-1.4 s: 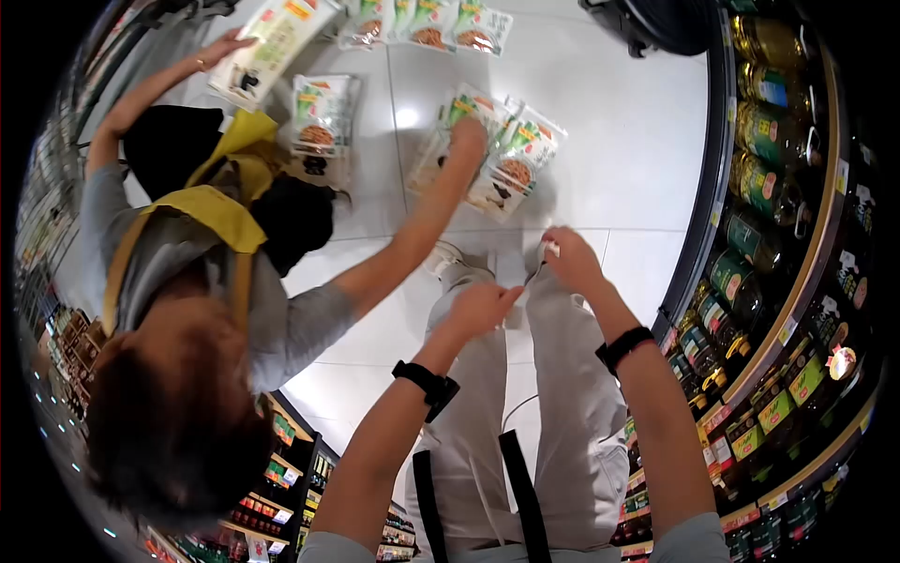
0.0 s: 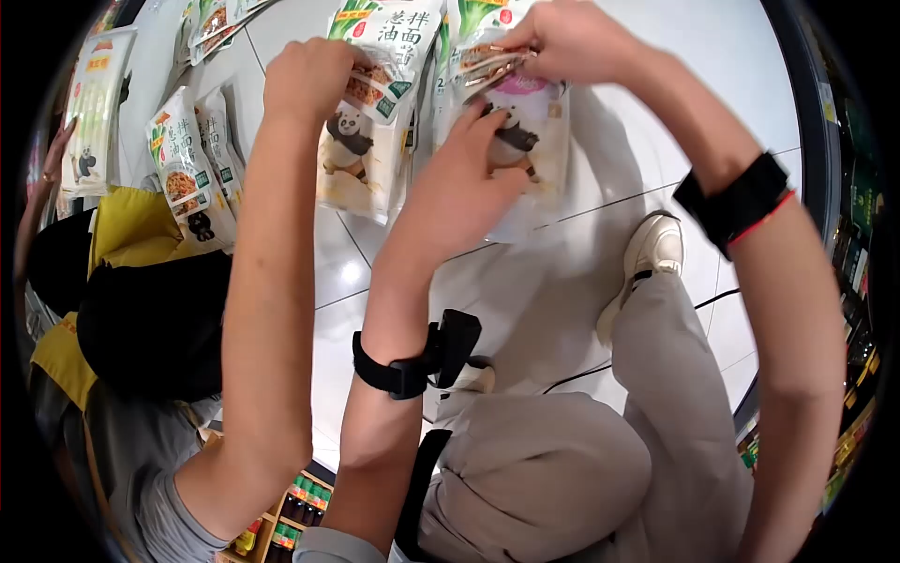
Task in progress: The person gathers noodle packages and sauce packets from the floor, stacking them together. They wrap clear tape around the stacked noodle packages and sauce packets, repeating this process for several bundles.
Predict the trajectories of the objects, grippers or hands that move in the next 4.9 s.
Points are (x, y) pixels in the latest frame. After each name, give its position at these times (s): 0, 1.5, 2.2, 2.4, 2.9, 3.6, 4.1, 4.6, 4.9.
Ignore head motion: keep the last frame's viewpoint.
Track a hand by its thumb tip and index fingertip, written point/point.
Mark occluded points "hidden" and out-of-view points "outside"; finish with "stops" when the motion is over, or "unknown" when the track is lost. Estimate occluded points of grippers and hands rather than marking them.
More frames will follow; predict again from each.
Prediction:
taped noodle and sauce bundle: (509, 99) (504, 73) (522, 82) (526, 75) (526, 78) (523, 71) (497, 60) stops
roll of clear tape: (512, 224) hidden hidden hidden (480, 323) (453, 363) (437, 361) (421, 390) (407, 450)
left hand: (509, 171)/(499, 110) (489, 249)/(480, 178) (495, 259)/(488, 185) (492, 256)/(489, 183) (489, 294)/(498, 222) (460, 333)/(474, 282) (439, 332)/(445, 281) (408, 339)/(447, 308) (401, 418)/(425, 379)
right hand: (543, 54)/(510, 41) (542, 131)/(535, 50) (542, 102)/(582, 99) (558, 78)/(571, 98) (593, 90)/(586, 113) (574, 62)/(553, 81) (521, 101)/(534, 114) (556, 201)/(562, 187) (546, 236)/(549, 220)

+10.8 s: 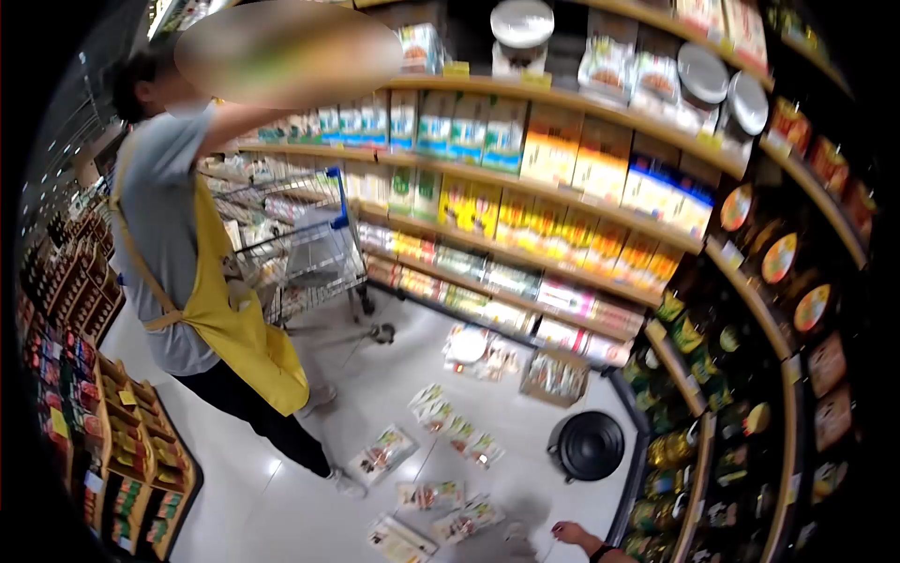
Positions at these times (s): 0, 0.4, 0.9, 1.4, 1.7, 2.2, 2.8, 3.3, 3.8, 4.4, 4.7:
roll of clear tape: hidden hidden outside (470, 543) (475, 539) (480, 538) outside outside (361, 542) outside outside
panda noodle package: hidden hidden hidden hidden hidden (394, 546) (394, 546) (394, 546) (393, 544) (423, 562) outside
scallion sauce packet: (484, 450) (484, 450) (484, 450) (482, 448) (474, 456) (475, 455) (518, 535) outside outside outside outside
scallion sauce packet: hidden hidden hidden hidden hidden (469, 440) (474, 506) outside outside outside outside

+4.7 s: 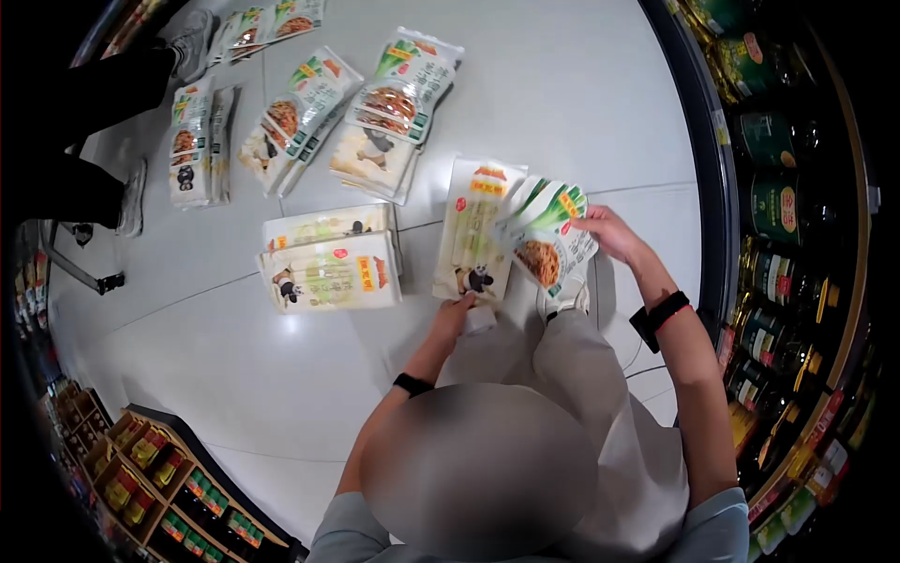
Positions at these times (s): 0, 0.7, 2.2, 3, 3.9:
roll of clear tape: (480, 318) (416, 327) (771, 234) (574, 244) (549, 240)
scallion sauce packet: (550, 239) (554, 161) (497, 219) (497, 219) (508, 218)
left hand: (472, 294)/(477, 304) (423, 290)/(431, 285) (438, 544)/(412, 507) (443, 241)/(432, 221) (465, 230)/(452, 241)
right hand: (571, 217)/(560, 218) (575, 145)/(567, 137) (805, 234)/(744, 193) (573, 233)/(565, 218) (551, 235)/(547, 223)

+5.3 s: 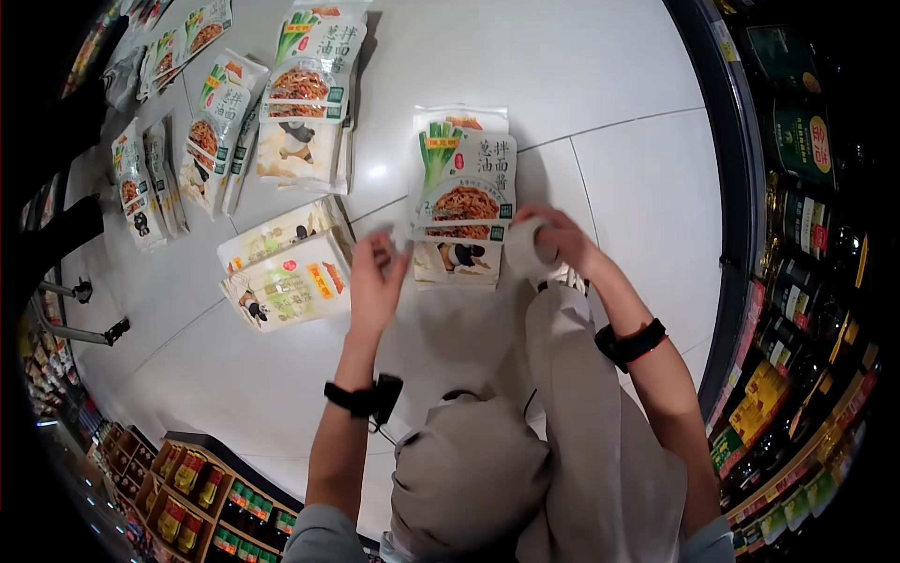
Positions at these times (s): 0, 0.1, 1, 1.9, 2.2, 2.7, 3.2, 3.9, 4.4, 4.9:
roll of clear tape: (532, 246) (530, 221) (516, 231) (581, 212) (614, 230) (674, 267) (645, 246) (627, 257) (608, 248) (532, 101)
scallion sauce packet: (465, 177) (466, 179) (465, 187) (523, 191) (639, 260) (613, 263) (596, 248) (568, 255) (535, 245) (430, 105)
scallion sauce packet: hidden hidden (459, 234) (613, 237) (683, 242) (660, 255) hidden hidden hidden (453, 163)
left hand: (410, 255)/(391, 240) (417, 220)/(396, 207) (425, 213)/(412, 208) (481, 227)/(473, 215) (600, 319)/(622, 304) (561, 319)/(584, 306) (533, 305)/(550, 292) (508, 310)/(520, 296) (480, 294)/(486, 281) (377, 155)/(375, 138)
right hand: (528, 246)/(517, 238) (533, 208)/(522, 194) (517, 217)/(508, 206) (588, 193)/(564, 192) (680, 239)/(649, 223) (662, 233)/(629, 223) (638, 232)/(618, 222) (628, 237)/(606, 235) (607, 228)/(582, 225) (535, 94)/(508, 99)

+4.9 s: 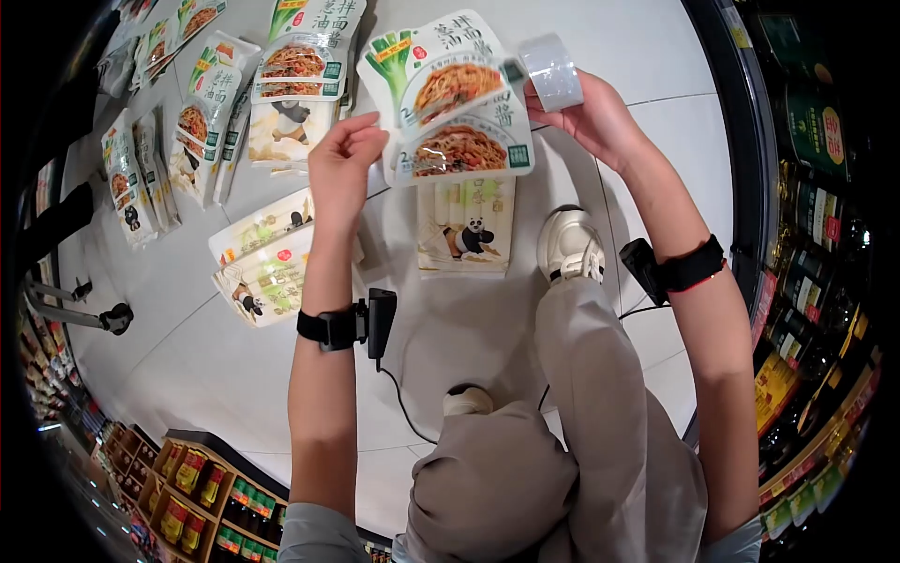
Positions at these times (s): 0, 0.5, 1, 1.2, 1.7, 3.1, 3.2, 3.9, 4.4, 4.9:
roll of clear tape: (550, 73) (541, 150) (579, 180) (591, 173) (527, 158) (519, 206) (521, 205) (540, 173) (550, 176) (565, 269)
scallion sauce packet: (436, 77) (438, 18) (446, 23) (429, 31) (462, 133) (471, 157) stops
scallion sauce packet: (461, 141) (460, 156) (460, 156) (460, 156) (460, 156) (460, 215) (461, 215) hidden hidden hidden
left hand: (379, 131)/(376, 114) (395, 85)/(378, 86) (416, 50)/(392, 52) (405, 55)/(391, 51) (412, 156)/(395, 131) (419, 178)/(406, 144) (421, 179)/(409, 148) (514, 203)/(494, 192) (503, 211)/(485, 189) (522, 288)/(525, 283)
right hand: (553, 66)/(523, 71) (551, 137)/(538, 151) (590, 170)/(575, 172) (601, 159)/(574, 156) (536, 143)/(509, 136) (525, 194)/(520, 172) (527, 195)/(521, 173) (551, 174)/(549, 147) (565, 165)/(557, 148) (606, 239)/(574, 201)

